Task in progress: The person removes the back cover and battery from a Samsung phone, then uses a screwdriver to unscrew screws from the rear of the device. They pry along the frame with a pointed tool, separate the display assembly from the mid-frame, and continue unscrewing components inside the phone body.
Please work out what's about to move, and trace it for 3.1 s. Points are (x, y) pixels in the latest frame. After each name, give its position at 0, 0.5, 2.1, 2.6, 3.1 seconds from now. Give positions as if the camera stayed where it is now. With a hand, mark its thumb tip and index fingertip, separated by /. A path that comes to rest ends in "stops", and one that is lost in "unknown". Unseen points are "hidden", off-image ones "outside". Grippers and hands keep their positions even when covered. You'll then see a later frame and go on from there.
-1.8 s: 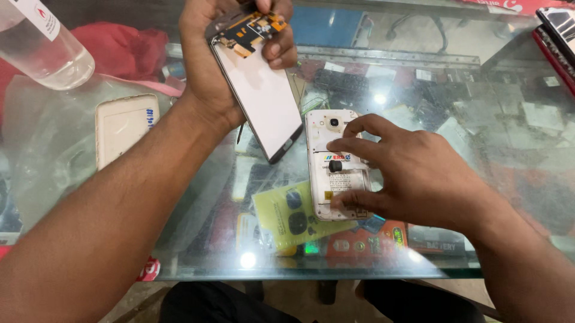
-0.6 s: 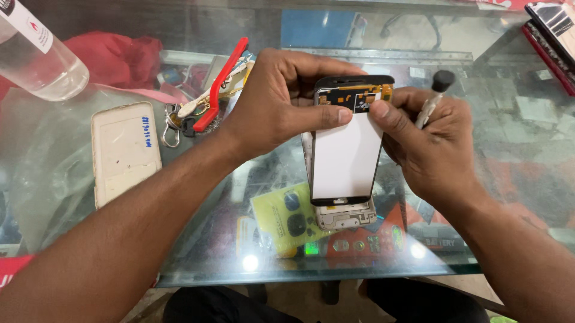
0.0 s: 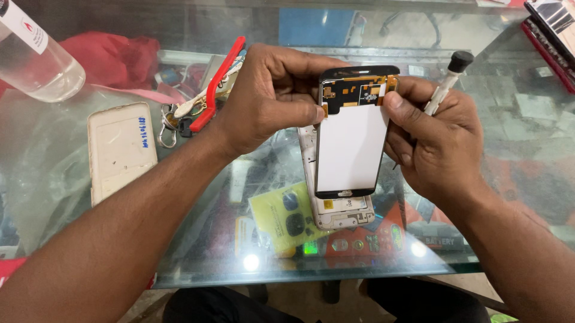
phone display assembly with white backing: (352, 133) (352, 133) (210, 44) (191, 53) (175, 61)
white screwdriver with black cap: (436, 100) (435, 101) (429, 67) (421, 70) (419, 71)
left hand: (322, 112)/(349, 71) (324, 95)/(346, 73) (178, 22)/(178, 27) unknown
right hand: (392, 96)/(373, 94) (395, 95)/(371, 91) (416, 42)/(373, 79) (414, 36)/(368, 81) (415, 38)/(368, 85)

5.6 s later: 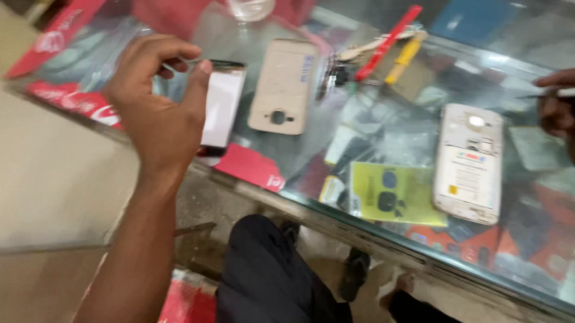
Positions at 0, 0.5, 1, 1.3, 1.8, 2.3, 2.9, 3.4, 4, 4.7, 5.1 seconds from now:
white screwdriver with black cap: (557, 93) outside outside (561, 78) (555, 99) (538, 104) (536, 103) (537, 106) (525, 108) (521, 107) (508, 110)
white phone body with exposed battery: (469, 163) (464, 166) (434, 189) (431, 188) (423, 181) (426, 171) stops
left hand: (216, 64)/(206, 57) (486, 140)/(503, 100) (437, 161)/(454, 127) (421, 148)/(459, 126) (416, 154)/(456, 119) (417, 150)/(445, 116) stops
right hand: outside/(559, 106) outside (560, 90)/outside (517, 114)/outside (502, 134)/outside (492, 137)/outside (493, 133)/outside (487, 139)/outside (494, 131)/(572, 76) (512, 123)/outside (480, 126)/(522, 89)

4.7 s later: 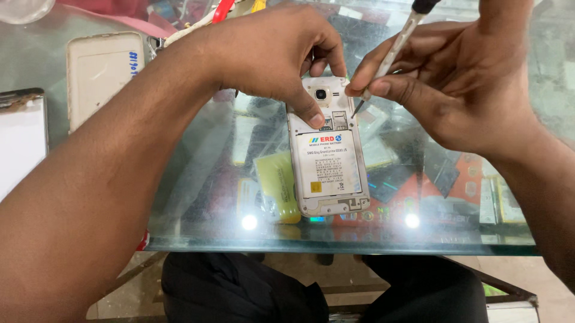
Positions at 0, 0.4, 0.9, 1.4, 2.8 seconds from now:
white screwdriver with black cap: (391, 56) (373, 67) (374, 95) (374, 98) (362, 107)
right hand: (389, 75)/outside (353, 93)/(377, 38) (384, 99)/(430, 78) (392, 104)/(422, 91) (376, 110)/(427, 85)

